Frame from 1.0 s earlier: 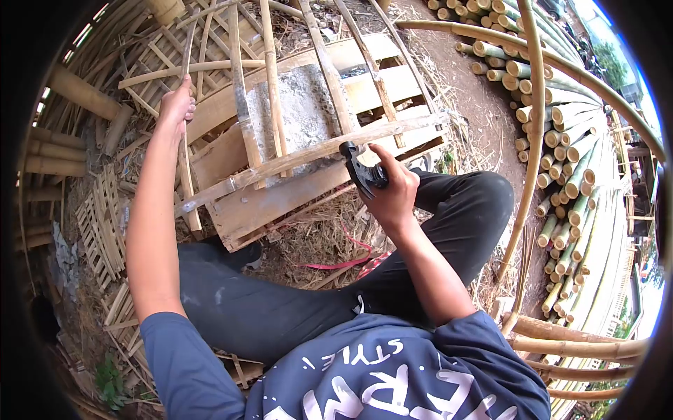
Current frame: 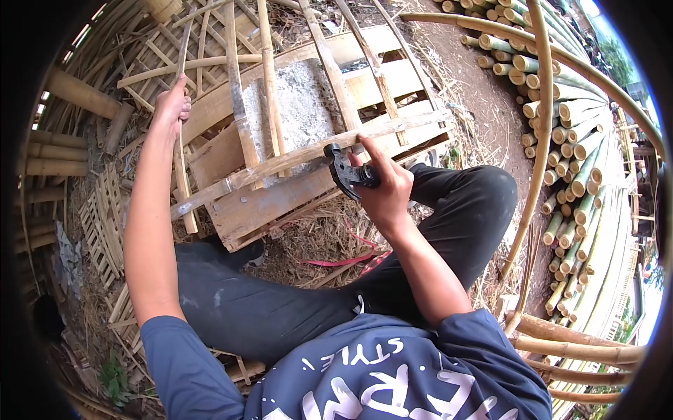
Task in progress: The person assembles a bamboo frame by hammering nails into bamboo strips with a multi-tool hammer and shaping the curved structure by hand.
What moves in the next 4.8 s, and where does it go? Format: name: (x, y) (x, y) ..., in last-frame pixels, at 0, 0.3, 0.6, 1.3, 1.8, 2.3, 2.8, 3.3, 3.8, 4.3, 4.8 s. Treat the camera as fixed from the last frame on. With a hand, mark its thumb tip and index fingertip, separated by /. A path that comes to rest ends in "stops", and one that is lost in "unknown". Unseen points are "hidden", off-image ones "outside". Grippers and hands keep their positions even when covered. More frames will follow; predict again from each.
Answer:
left hand: (184, 72)/(185, 92) (185, 72)/(186, 92) (186, 73)/(186, 92) (197, 62)/(172, 56) (273, 191)/(263, 154) (293, 180)/(278, 134) (290, 173)/(286, 119) (288, 173)/(287, 132) (285, 174)/(288, 126) (290, 173)/(291, 121) (294, 172)/(291, 120)
right hand: (353, 162)/(362, 135) (352, 163)/(358, 135) (350, 164)/(358, 134) (355, 169)/(358, 134) (354, 168)/(358, 134) (355, 172)/(358, 134) (354, 174)/(359, 134) (352, 172)/(359, 134) (354, 176)/(360, 133) (356, 183)/(360, 134) (356, 183)/(360, 134)

